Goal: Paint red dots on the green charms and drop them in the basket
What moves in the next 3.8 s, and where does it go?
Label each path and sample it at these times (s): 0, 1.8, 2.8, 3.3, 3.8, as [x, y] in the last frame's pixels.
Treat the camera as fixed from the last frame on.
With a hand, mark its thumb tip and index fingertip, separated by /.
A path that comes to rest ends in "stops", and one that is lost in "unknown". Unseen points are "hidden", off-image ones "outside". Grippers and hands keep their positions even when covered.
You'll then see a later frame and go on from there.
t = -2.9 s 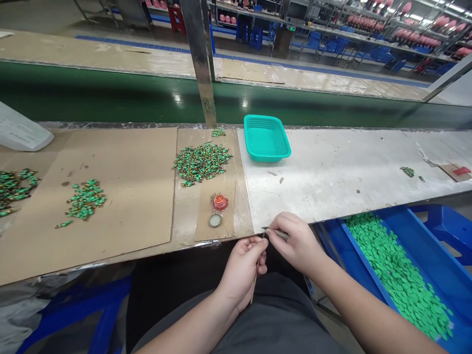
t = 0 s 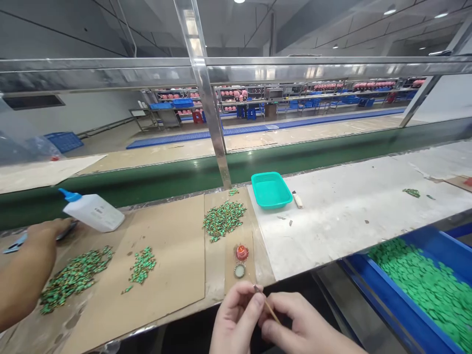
thin wooden stick: [270, 309] [423, 300] outside [426, 324] [340, 264]
right hand: [257, 337]/[267, 340] [399, 276]/[395, 275] outside unknown

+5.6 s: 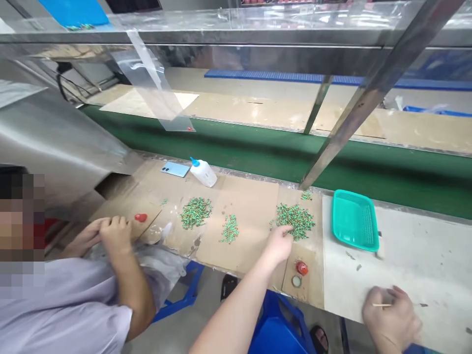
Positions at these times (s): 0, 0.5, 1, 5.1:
thin wooden stick: [383, 305] [387, 308] [392, 311] [385, 307]
bunch of green charms: [195, 212] [195, 212] [195, 212] [214, 208]
left hand: [300, 233]/[295, 228] [302, 242]/[297, 238] [242, 236]/[232, 222] [215, 187]/[218, 191]

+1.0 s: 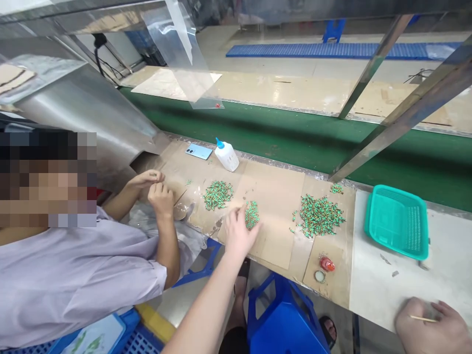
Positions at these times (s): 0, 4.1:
thin wooden stick: [423, 319] [415, 313]
bunch of green charms: [218, 195] [237, 190]
left hand: [260, 221]/[251, 207] [237, 169]/[239, 174]

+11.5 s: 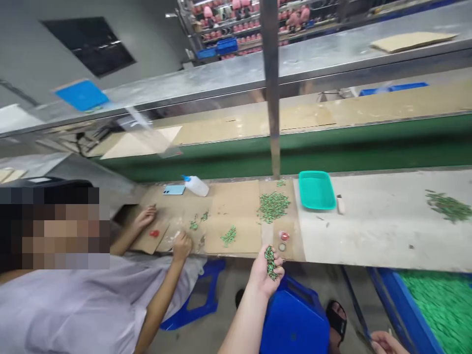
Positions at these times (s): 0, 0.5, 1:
handful of green charms: [271, 263] [216, 248] hidden
left hand: [269, 240]/[273, 247] [213, 233]/[217, 235] [190, 208]/[190, 210]

